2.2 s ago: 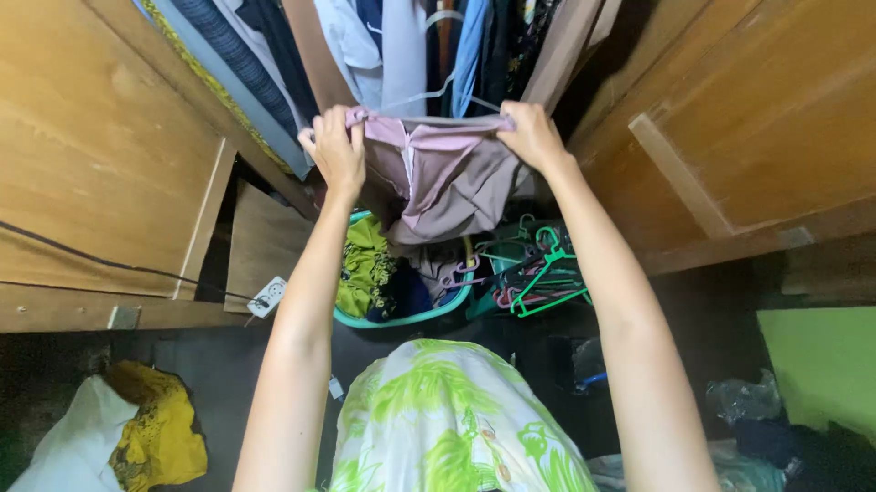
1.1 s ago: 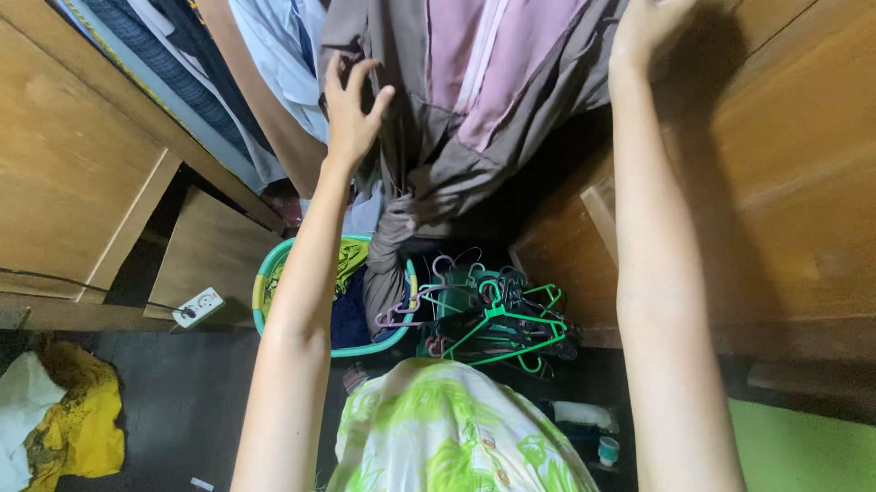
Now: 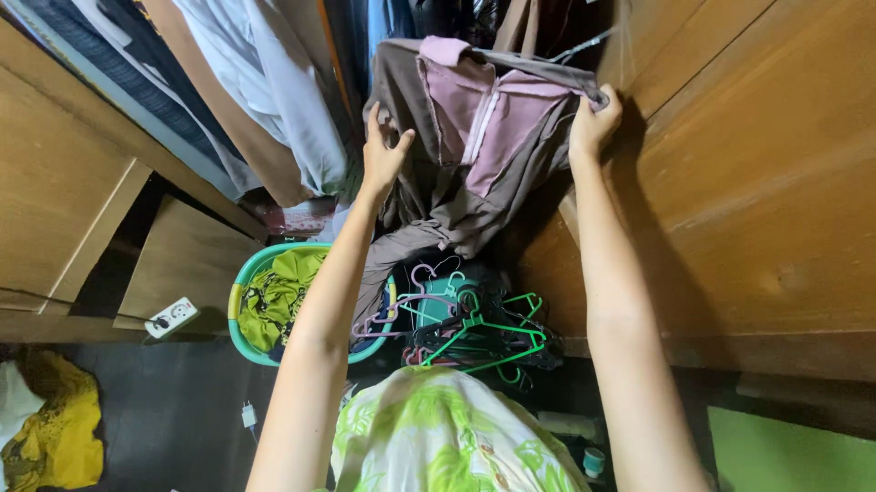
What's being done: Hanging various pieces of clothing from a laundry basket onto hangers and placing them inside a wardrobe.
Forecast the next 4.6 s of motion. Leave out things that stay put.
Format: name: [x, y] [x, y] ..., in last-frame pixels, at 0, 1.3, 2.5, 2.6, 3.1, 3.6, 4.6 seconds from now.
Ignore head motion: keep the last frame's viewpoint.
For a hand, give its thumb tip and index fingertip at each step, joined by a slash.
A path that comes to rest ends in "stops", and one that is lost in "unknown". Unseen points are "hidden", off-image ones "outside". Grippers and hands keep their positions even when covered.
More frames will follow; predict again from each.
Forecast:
brown and pink dress on a wire hanger: [472, 144] [474, 171] [352, 201] [346, 204] [351, 195] [342, 176] [372, 160]
bunch of light blue and dark shirts: [418, 16] [418, 16] [381, 34] [384, 39] [402, 32] [404, 11] outside
left hand: [412, 133]/[374, 102] [423, 53]/[395, 16] [272, 146]/[257, 163] [274, 150]/[260, 163] [266, 120]/[256, 137] [251, 102]/[244, 120] [300, 62]/[286, 59]
right hand: [586, 92]/[595, 100] [562, 98]/[568, 104] outside outside outside outside outside

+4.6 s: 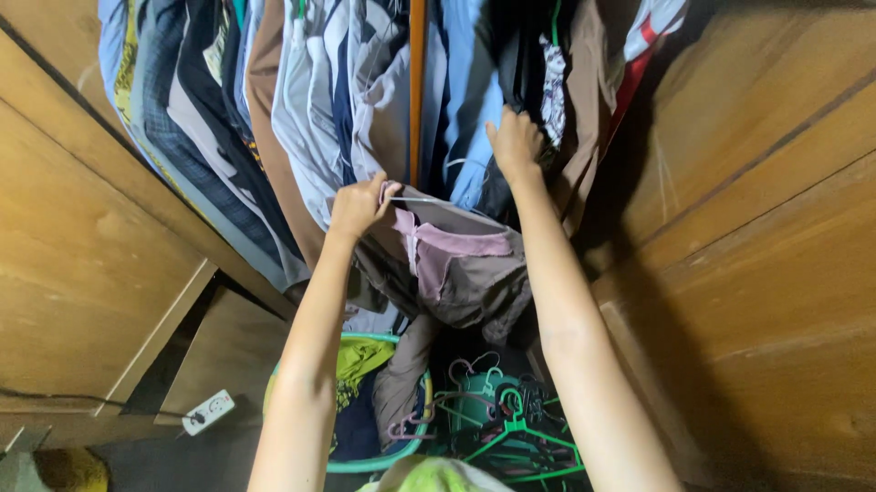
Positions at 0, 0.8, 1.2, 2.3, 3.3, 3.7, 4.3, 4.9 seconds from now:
brown and pink dress on a wire hanger: [452, 273] [462, 271] [465, 264] [460, 261] [471, 271] [470, 260] [493, 251] [503, 246]
bunch of light blue and dark shirts: [493, 116] [501, 90] [501, 83] [500, 84] [672, 157] [692, 141] stops
left hand: [397, 186]/[383, 181] [420, 181]/[400, 176] [423, 173]/[403, 166] [419, 168]/[403, 161] [410, 177]/[389, 184] [418, 171]/[398, 173] [464, 154]/[436, 134] [458, 157]/[439, 124]
right hand: [487, 124]/[504, 115] [486, 128]/[504, 121] [483, 130]/[499, 125] [481, 113]/[496, 125] [666, 137]/[679, 145] [618, 155]/[652, 125] [575, 165]/[573, 163] [602, 157]/[607, 168]

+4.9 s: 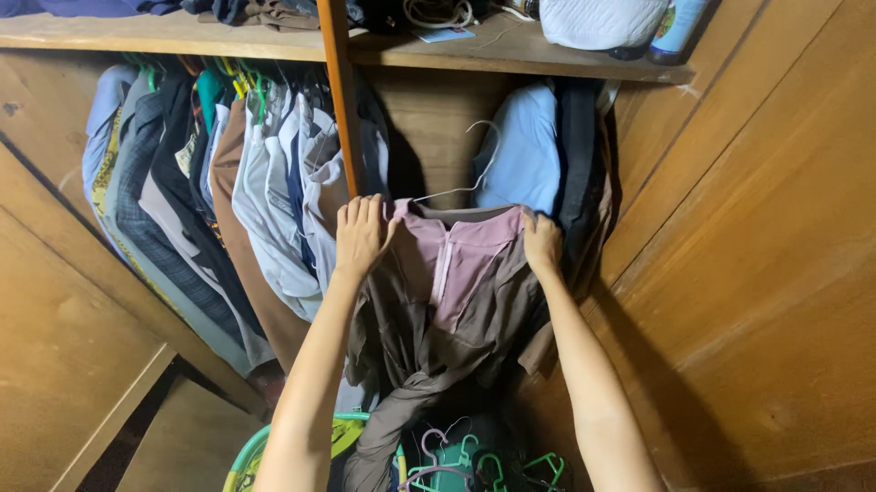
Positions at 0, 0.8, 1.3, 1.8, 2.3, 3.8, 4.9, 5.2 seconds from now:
brown and pink dress on a wire hanger: [449, 294] [434, 257] [451, 252] [478, 241] [481, 272] [433, 249] [422, 252] [424, 255]
left hand: [396, 218]/[376, 193] [369, 203]/[340, 177] [367, 201]/[352, 200] [372, 203]/[357, 200] [374, 205]/[360, 202] [372, 202]/[354, 197] [373, 235]/[355, 226] [372, 285]/[367, 271]
right hand: [525, 210]/[533, 220] [492, 197]/[500, 219] [496, 172]/[500, 187] [533, 168]/[527, 176] [509, 195]/[512, 213] [432, 164]/[443, 172] [417, 230]/[435, 221] [422, 256]/[437, 255]

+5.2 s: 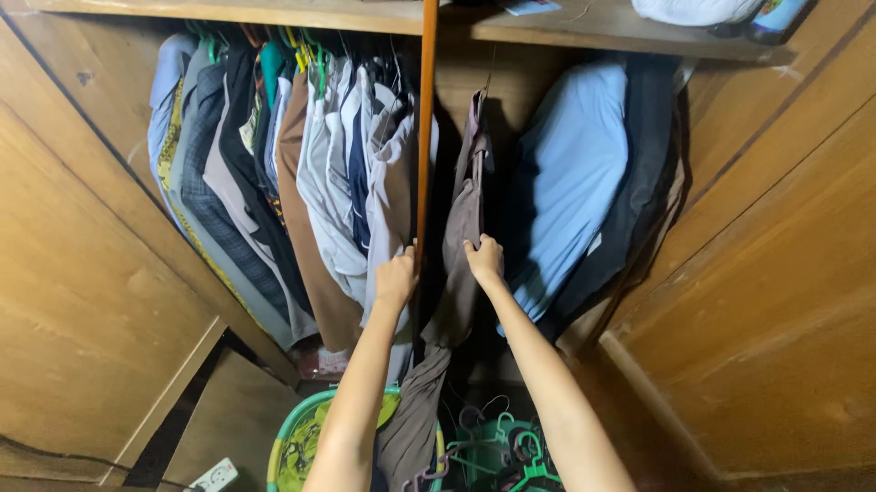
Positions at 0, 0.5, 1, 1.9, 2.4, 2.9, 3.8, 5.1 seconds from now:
brown and pink dress on a wire hanger: [461, 239] [458, 263] [442, 308] [453, 342] [456, 348] [454, 320] [468, 323] [468, 323]
left hand: [414, 267]/[409, 252] [418, 308]/[411, 306] [410, 373]/[403, 370] [405, 444]/[396, 436] [414, 455]/[409, 446] [435, 376]/[432, 370] [443, 380]/[439, 355] [433, 442]/[430, 426]
right hand: [465, 241]/[479, 240] [459, 274]/[470, 282] [446, 354]/[451, 353] [434, 432]/[442, 428] [427, 434]/[429, 430] [458, 370]/[458, 375] [486, 374]/[491, 364] [514, 437]/[511, 435]

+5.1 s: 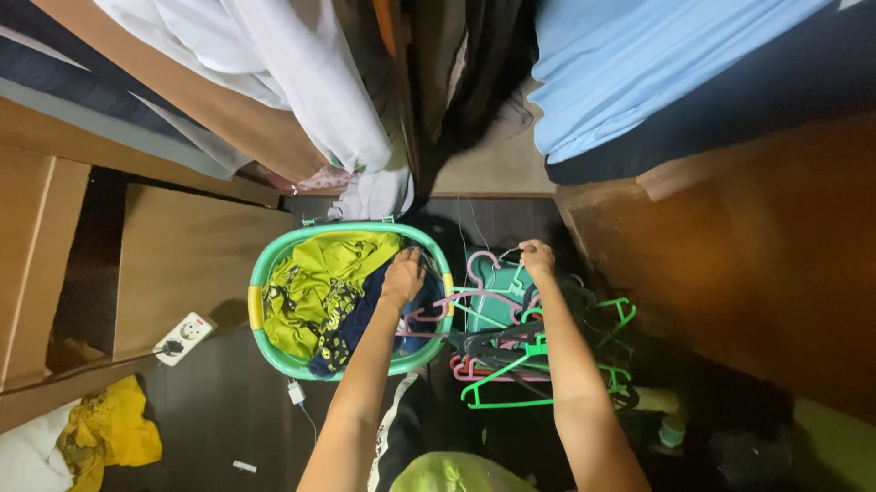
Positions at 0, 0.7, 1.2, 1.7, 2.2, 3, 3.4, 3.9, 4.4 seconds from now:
bright green plastic hanger: [531, 376] [531, 376] [537, 369] [538, 369] [519, 351] [458, 328] [448, 324] [448, 333] [456, 349]
pink plastic hanger: [458, 301] [458, 301] [460, 297] [456, 299] [423, 322] stops
left hand: [424, 268]/[419, 250] [438, 306]/[434, 289] [447, 325]/[445, 306] [446, 329]/[442, 307] [414, 318]/[410, 302] [363, 307]/[364, 296] [369, 295]/[368, 277] [365, 294]/[359, 295] [358, 306]/[347, 309]
right hand: [524, 247]/[520, 245] [543, 304]/[551, 298] [534, 317]/[542, 309] [535, 317]/[533, 307] [519, 287]/[521, 265] [451, 261]/[451, 250] [445, 260]/[446, 250] [447, 267]/[446, 257] [444, 282]/[444, 273]

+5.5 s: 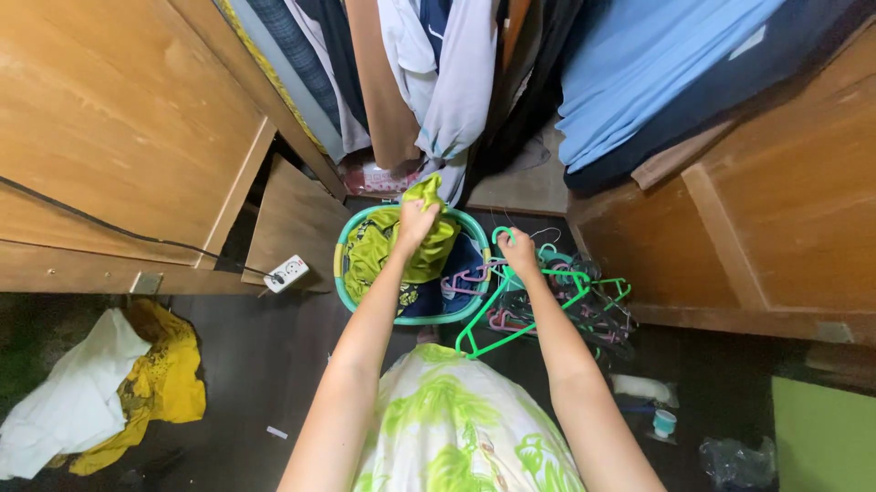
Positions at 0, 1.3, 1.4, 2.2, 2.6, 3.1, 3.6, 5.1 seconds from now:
bright green plastic hanger: [517, 301] [490, 264] [493, 263] [515, 249] [498, 269] [491, 260] [491, 252] [506, 263]
lime green garment with dark pattern: [408, 239] [435, 191] [434, 186] [442, 183] [446, 199] [436, 229] [428, 226] [432, 235]
left hand: [436, 204]/[433, 212] [429, 239]/[419, 193] [430, 224]/[427, 199] [444, 127]/[442, 110] [458, 123]/[435, 104] [415, 212]/[416, 181] [409, 204]/[405, 198] [393, 175]/[388, 187]
right hand: [499, 233]/[503, 236] [480, 165]/[485, 177] [479, 159]/[485, 173] [458, 224]/[463, 190] [470, 194]/[476, 200] [460, 169]/[471, 182] [447, 161]/[456, 177] [468, 171]/[459, 173]

